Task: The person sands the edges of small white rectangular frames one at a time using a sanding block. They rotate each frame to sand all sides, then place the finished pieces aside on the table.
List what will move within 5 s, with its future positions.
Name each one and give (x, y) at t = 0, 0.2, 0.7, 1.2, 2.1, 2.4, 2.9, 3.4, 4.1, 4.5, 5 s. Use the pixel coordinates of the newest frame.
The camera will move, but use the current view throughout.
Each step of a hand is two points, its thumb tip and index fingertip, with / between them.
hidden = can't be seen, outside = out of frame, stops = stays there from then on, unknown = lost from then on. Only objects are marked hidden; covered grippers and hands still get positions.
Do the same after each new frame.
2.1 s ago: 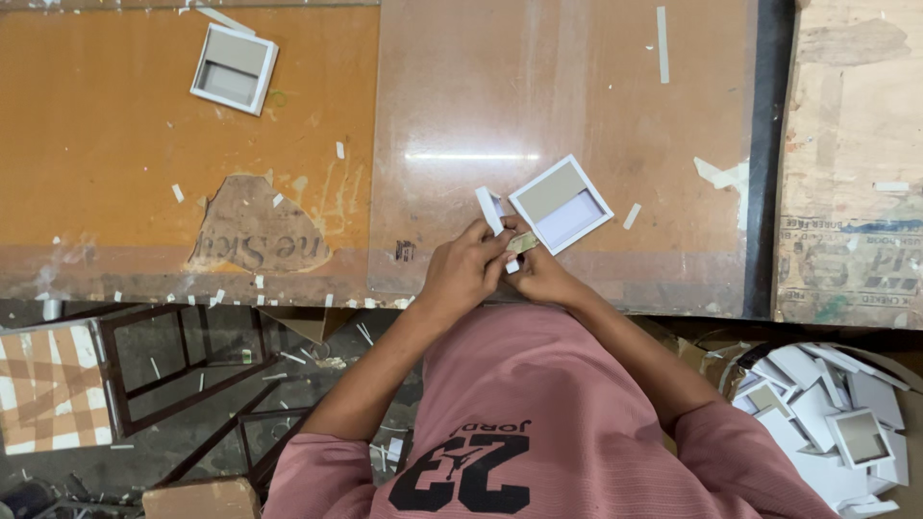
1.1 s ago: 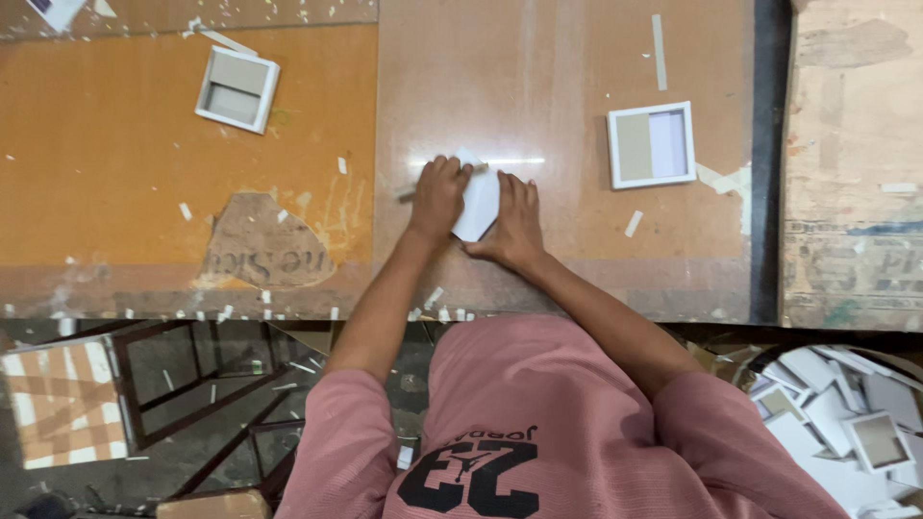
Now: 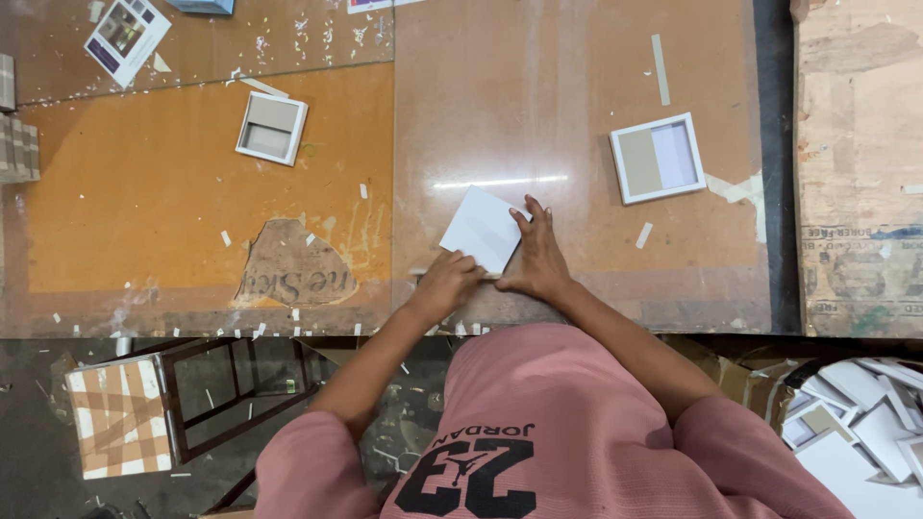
flat sanding stick: (454, 274) (457, 266) (424, 200) (480, 248) (488, 227) (543, 259) (426, 217) (421, 227) (496, 248) (513, 268) (491, 258)
small white box frame: (485, 231) (483, 232) (483, 234) (488, 231) (527, 250) (519, 239) (596, 251) hidden hidden hidden hidden
small white box frame: (658, 159) (658, 159) (658, 159) (658, 159) (658, 159) (658, 159) (658, 159) (658, 159) (556, 254) (548, 262) (562, 257)
left hand: (472, 286)/(484, 275) (455, 274)/(467, 257) (433, 204)/(432, 199) (497, 266)/(511, 256) (480, 238)/(480, 211) (534, 276)/(541, 248) (428, 225)/(420, 209) (423, 239)/(412, 225) (478, 255)/(487, 236) (497, 275)/(510, 260) (477, 268)/(484, 248)
right hand: (496, 283)/(513, 210) (495, 279)/(514, 208) (501, 277)/(513, 214) (503, 280)/(518, 204) (558, 253)/(563, 244) (555, 259)/(567, 247) (611, 287)/(655, 268) (778, 345)/(854, 358) (540, 301)/(536, 258) (533, 311)/(530, 267) (532, 298)/(539, 255)

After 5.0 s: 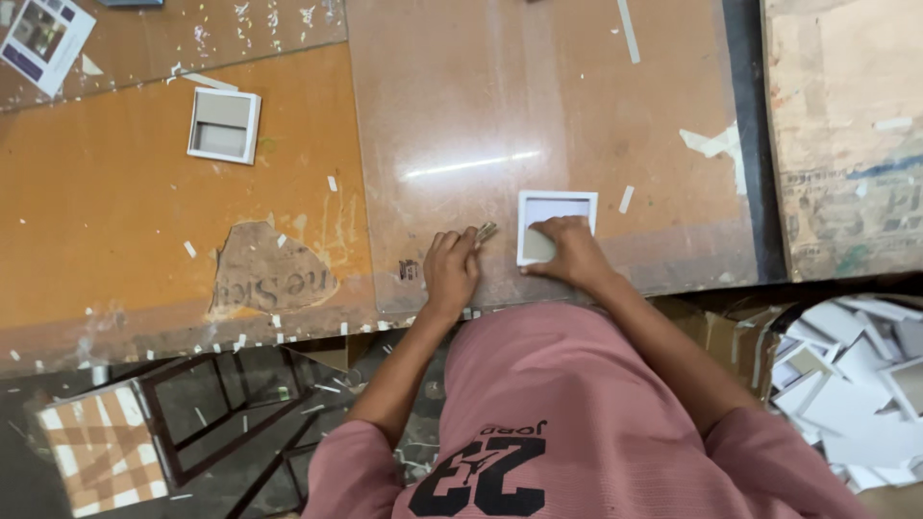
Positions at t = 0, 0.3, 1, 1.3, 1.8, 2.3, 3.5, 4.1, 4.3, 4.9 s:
flat sanding stick: (482, 235) (486, 227) (495, 230) (492, 227) (476, 214) (505, 276) (537, 230) (518, 166) (483, 142) (556, 234)
small white box frame: (557, 229) (549, 227) (535, 208) (535, 197) (520, 209) (530, 201) (517, 198) (545, 207) (541, 215) (531, 201)
left hand: (468, 247)/(473, 225) (499, 226)/(507, 213) (497, 237)/(509, 219) (480, 245)/(488, 226) (479, 217)/(480, 197) (503, 274)/(515, 262) (519, 249)/(538, 217) (510, 188)/(524, 149) (480, 155)/(481, 122) (531, 249)/(552, 215)
right hand: (526, 272)/(530, 228) (545, 221)/(525, 202) (543, 214)/(557, 173) (543, 198)/(547, 183) (543, 228)/(517, 217) (541, 224)/(525, 209) (556, 196)/(524, 195) (571, 215)/(551, 212) (553, 231)/(540, 217) (550, 245)/(545, 226)

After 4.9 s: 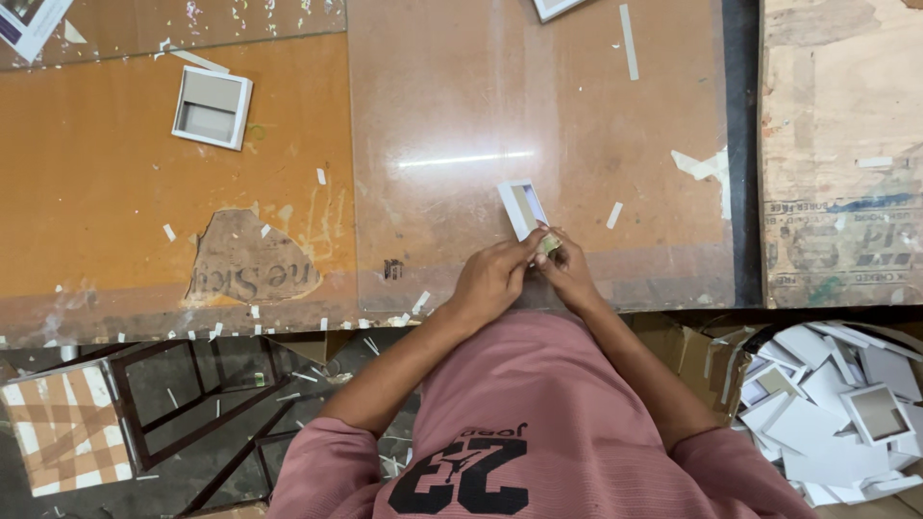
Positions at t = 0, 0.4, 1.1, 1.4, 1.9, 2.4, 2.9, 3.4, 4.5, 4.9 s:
flat sanding stick: (547, 247) (516, 199) (535, 240) (527, 223) (508, 210) (515, 199) (483, 203) (472, 230) (479, 245) (482, 257)
small white box frame: (525, 213) (528, 230) (529, 218) (532, 230) (524, 256) (513, 230) (524, 246) (506, 238) (495, 219) (491, 228)
left hand: (520, 259)/(543, 227) (495, 222)/(513, 188) (506, 255)/(535, 223) (515, 230)/(526, 219) (512, 217)/(517, 194) (494, 214)/(514, 188) (498, 202)/(510, 189) (492, 237)/(498, 217) (504, 262)/(517, 251) (480, 272)/(488, 255)
right hand: (538, 256)/(534, 236) (555, 253)/(530, 223) (526, 261)/(529, 222) (524, 263)/(524, 226) (518, 254)/(514, 237) (515, 274)/(521, 261) (530, 295)/(548, 204) (514, 283)/(530, 201) (510, 273)/(523, 203) (503, 281)/(522, 219)

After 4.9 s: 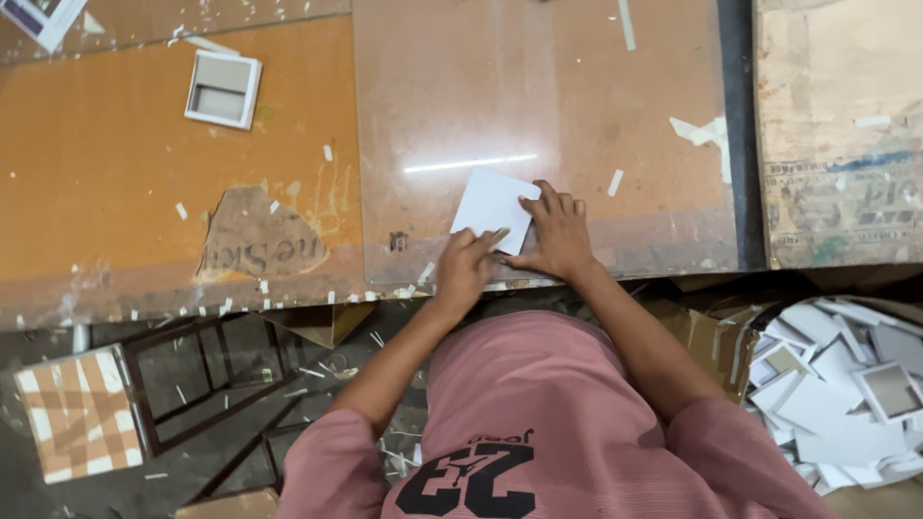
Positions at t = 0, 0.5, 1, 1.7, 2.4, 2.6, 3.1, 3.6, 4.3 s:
flat sanding stick: (487, 239) (443, 202) (428, 267) (426, 275) (427, 260) (445, 222) (506, 186) (522, 208) (491, 151)
small white box frame: (496, 211) (499, 211) (594, 208) hidden hidden hidden hidden hidden hidden
small white box frame: outside outside outside outside outside (476, 137) (523, 250) (526, 246) (532, 241)
left hand: (486, 254)/(493, 237) (450, 199)/(450, 195) (444, 270)/(454, 255) (442, 273)/(442, 258) (434, 264)/(430, 248) (440, 235)/(439, 213) (504, 198)/(508, 170) (517, 221)/(521, 196) (489, 162)/(491, 136)
right hand: (509, 263)/(527, 200) (507, 259)/(539, 185) (575, 260)/(626, 220) (762, 267)/(829, 279) (515, 38)/(522, 36) (510, 143)/(506, 131) (521, 215)/(506, 211) (525, 206)/(510, 208) (519, 240)/(510, 216)

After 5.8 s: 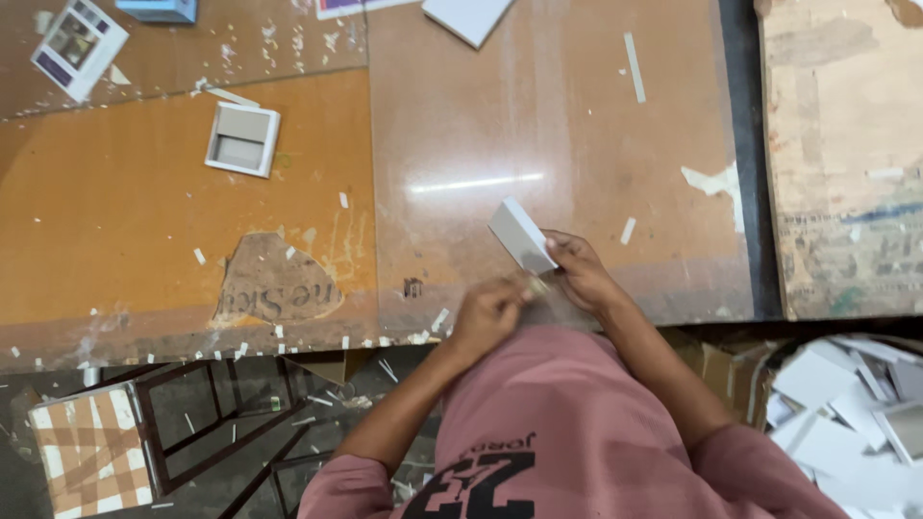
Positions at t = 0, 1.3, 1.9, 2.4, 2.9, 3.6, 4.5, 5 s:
flat sanding stick: (534, 290) (540, 275) (506, 249) (490, 200) (557, 301) (523, 274) (521, 268) (504, 240)
left hand: (514, 297)/(524, 292) (525, 286)/(536, 270) (507, 254)/(504, 229) (487, 211)/(483, 202) (549, 300)/(552, 291) (544, 285)/(529, 239) (515, 273)/(536, 252) (534, 264)/(509, 200)
right hand: (549, 242)/(526, 241) (532, 265)/(515, 238) (534, 265)/(534, 251) (523, 277)/(530, 269) (526, 268)/(536, 263) (518, 289)/(521, 245) (527, 286)/(520, 259) (521, 274)/(515, 242)

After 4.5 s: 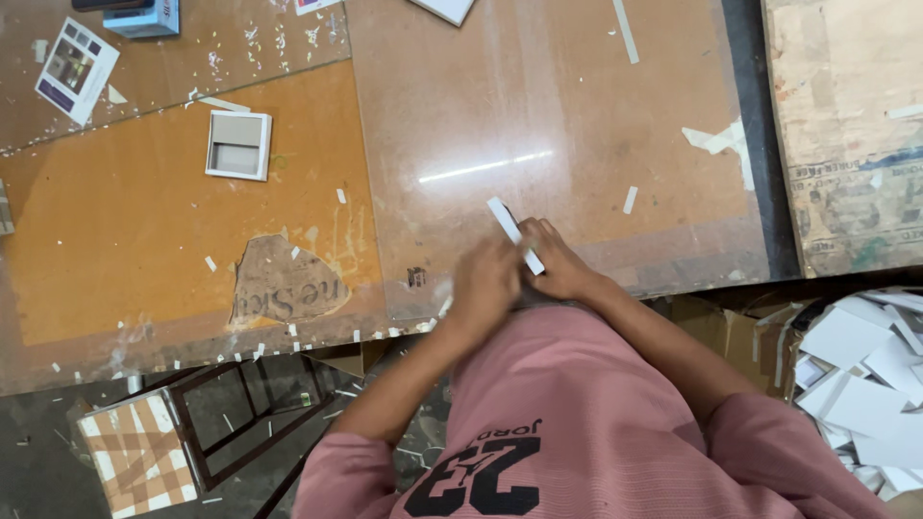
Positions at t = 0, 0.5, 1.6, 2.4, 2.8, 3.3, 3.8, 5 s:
flat sanding stick: (516, 257) (497, 230) (463, 184) (501, 253) (499, 242) (484, 170) (494, 229) (493, 207)
small white box frame: (515, 236) (513, 239) (505, 230) (516, 215) (510, 221) (511, 223) (514, 229) (512, 241)
left hand: (511, 263)/(531, 239) (530, 251)/(499, 187) (456, 192)/(463, 167) (532, 250)/(505, 219) (503, 250)/(496, 237) (478, 184)/(489, 162) (531, 263)/(465, 171) (487, 212)/(493, 204)
right hand: (527, 272)/(517, 245) (519, 261)/(511, 229) (516, 265)/(511, 228) (519, 276)/(521, 219) (533, 262)/(516, 242) (530, 265)/(523, 259) (542, 266)/(521, 249) (530, 274)/(520, 260)

